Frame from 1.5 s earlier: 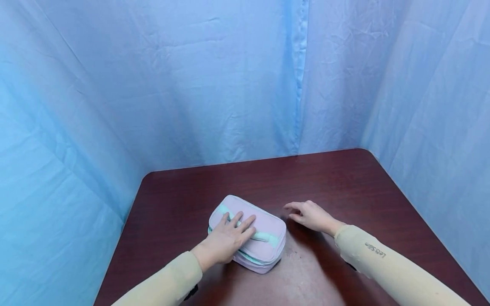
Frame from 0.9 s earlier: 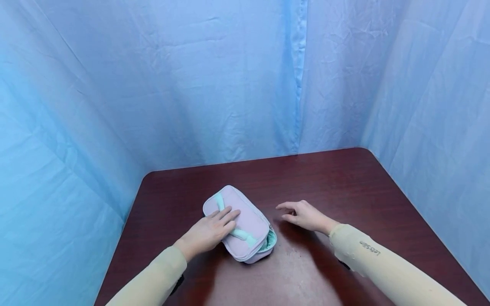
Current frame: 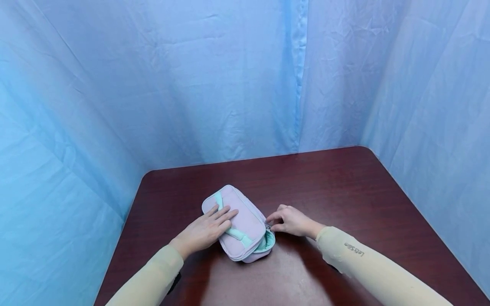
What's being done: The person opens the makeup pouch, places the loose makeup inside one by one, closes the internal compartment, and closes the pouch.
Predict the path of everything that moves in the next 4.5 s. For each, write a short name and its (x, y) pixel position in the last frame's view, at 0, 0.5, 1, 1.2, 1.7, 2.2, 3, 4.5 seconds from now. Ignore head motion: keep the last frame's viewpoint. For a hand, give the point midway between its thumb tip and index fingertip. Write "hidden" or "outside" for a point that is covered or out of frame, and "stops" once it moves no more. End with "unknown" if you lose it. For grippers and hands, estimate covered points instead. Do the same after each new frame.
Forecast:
left hand: (225, 225) (226, 225) (226, 225) (227, 224) (228, 228) (227, 224) (229, 222) (241, 221)
right hand: (270, 226) (271, 229) (276, 222) (277, 221) (278, 221) (278, 224) (278, 227) (280, 233)

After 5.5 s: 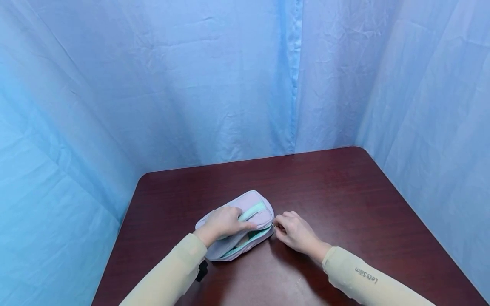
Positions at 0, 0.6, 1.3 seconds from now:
left hand: (247, 223) (242, 197) (240, 199)

